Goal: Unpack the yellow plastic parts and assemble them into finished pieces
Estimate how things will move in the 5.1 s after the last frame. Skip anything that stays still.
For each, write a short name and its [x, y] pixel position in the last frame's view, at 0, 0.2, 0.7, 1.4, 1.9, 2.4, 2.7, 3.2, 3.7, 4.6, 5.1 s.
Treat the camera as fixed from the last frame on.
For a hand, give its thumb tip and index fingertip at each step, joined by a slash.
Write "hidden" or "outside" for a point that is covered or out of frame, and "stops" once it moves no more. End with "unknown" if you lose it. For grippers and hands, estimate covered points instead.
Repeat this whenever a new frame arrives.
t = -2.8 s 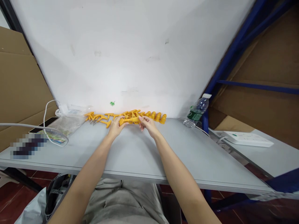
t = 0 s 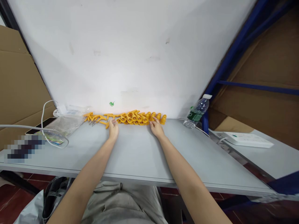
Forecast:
yellow T-handle with metal screw: hidden hidden hidden [110, 117] [104, 116] [114, 121] [120, 125] [122, 124] [119, 123] [123, 125] [122, 124]
yellow plastic corkscrew sleeve: [148, 116] [148, 116] [148, 116] [153, 118] [151, 117] [148, 119] [143, 119] [135, 123] [136, 122] [133, 124] [133, 123]
left hand: [116, 122]/[115, 119] [115, 122]/[113, 119] [105, 122]/[105, 117] [115, 118]/[117, 119] [99, 110]/[101, 108] unknown
right hand: [151, 122]/[148, 122] [152, 125]/[151, 122] [150, 126]/[149, 124] [155, 122]/[153, 122] [149, 121]/[153, 118] [147, 123]/[149, 118] [145, 123]/[144, 118] [138, 126]/[135, 119] [139, 125]/[137, 118] [138, 122]/[136, 126] [138, 123]/[136, 120]

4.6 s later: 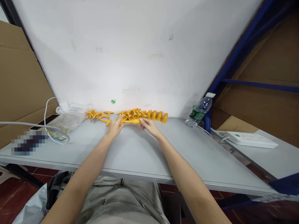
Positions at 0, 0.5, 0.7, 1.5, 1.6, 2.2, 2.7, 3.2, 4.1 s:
yellow T-handle with metal screw: [124, 122] [123, 121] [124, 121] [125, 122] [125, 122] [124, 121] [125, 121] [125, 121] [126, 113]
left hand: [122, 123]/[125, 116] [122, 123]/[123, 116] [122, 124]/[124, 116] [126, 124]/[126, 116] [127, 124]/[126, 115] [126, 122]/[124, 114] [127, 123]/[126, 114] [126, 123]/[126, 115] [109, 116]/[108, 112]
right hand: [139, 119]/[137, 124] [139, 121]/[137, 118] [139, 117]/[142, 124] [139, 115]/[142, 123] [139, 114]/[141, 123] [138, 120]/[138, 117] [139, 116]/[139, 118] [138, 118]/[138, 118] [128, 118]/[123, 113]

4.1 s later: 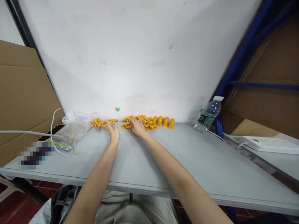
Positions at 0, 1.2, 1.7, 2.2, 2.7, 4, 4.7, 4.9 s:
left hand: [114, 124]/[113, 120] [120, 125]/[119, 122] stops
right hand: [133, 125]/[128, 120] [170, 132]/[172, 122] [170, 130]/[173, 124] [172, 131]/[176, 129] [168, 132]/[167, 130] [163, 125]/[162, 122] [162, 129]/[161, 128] [162, 130]/[162, 129]

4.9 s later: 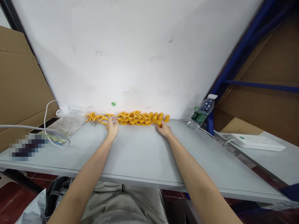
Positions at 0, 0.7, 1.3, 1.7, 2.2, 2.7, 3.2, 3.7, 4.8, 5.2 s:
yellow T-handle with metal screw: hidden [101, 120] [102, 113] [109, 119] [113, 119] [113, 120] [113, 120] [121, 120] [125, 123] [123, 122]
yellow plastic corkscrew sleeve: [159, 123] [158, 125] [161, 122] [142, 119] [136, 126] [135, 125] [133, 124] [133, 122] stops
left hand: [116, 121]/[115, 117] [104, 123]/[108, 121] [105, 115]/[104, 114] [114, 119]/[113, 116] [118, 119]/[117, 117] [118, 120]/[117, 117] [119, 119]/[117, 117] [115, 116]/[121, 119] [123, 124]/[125, 120] [122, 124]/[124, 120]
right hand: [157, 126]/[156, 125] [154, 127]/[156, 126] [159, 124]/[159, 121] [142, 123]/[140, 117] [136, 129]/[136, 126] [135, 128]/[134, 124] [134, 126]/[133, 122] [132, 124]/[135, 119] [139, 118]/[144, 126] [137, 122]/[138, 120]

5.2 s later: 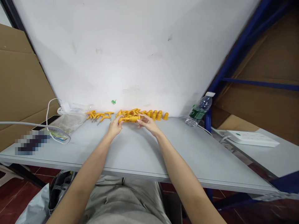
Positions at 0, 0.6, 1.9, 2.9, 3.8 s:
left hand: [122, 121]/[124, 117] [124, 121]/[126, 117] [126, 121]/[126, 118] [126, 121]/[124, 118] [124, 118]/[120, 110]
right hand: [136, 119]/[137, 117] [139, 113]/[142, 122] [140, 115]/[142, 124] [137, 117]/[137, 120] [137, 114]/[136, 117]

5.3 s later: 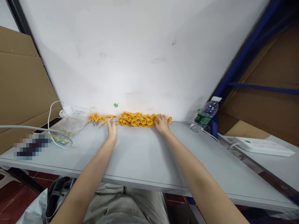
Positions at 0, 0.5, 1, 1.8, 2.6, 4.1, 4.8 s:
yellow T-handle with metal screw: [111, 117] [111, 117] [111, 117] [112, 117] [111, 110] [126, 126] [126, 126]
yellow plastic corkscrew sleeve: [158, 119] [157, 124] [159, 125] [159, 125] [157, 124] [138, 127] [137, 126]
left hand: [113, 121]/[113, 119] [114, 121]/[114, 119] [104, 120]/[104, 118] [112, 121]/[115, 119] [114, 109]/[114, 109] [122, 127]/[125, 122] [122, 127]/[124, 123]
right hand: [156, 121]/[155, 117] [157, 129]/[153, 124] [157, 127]/[159, 119] [154, 130]/[153, 127] [158, 122]/[160, 117] [142, 122]/[144, 132] [141, 123]/[143, 130]

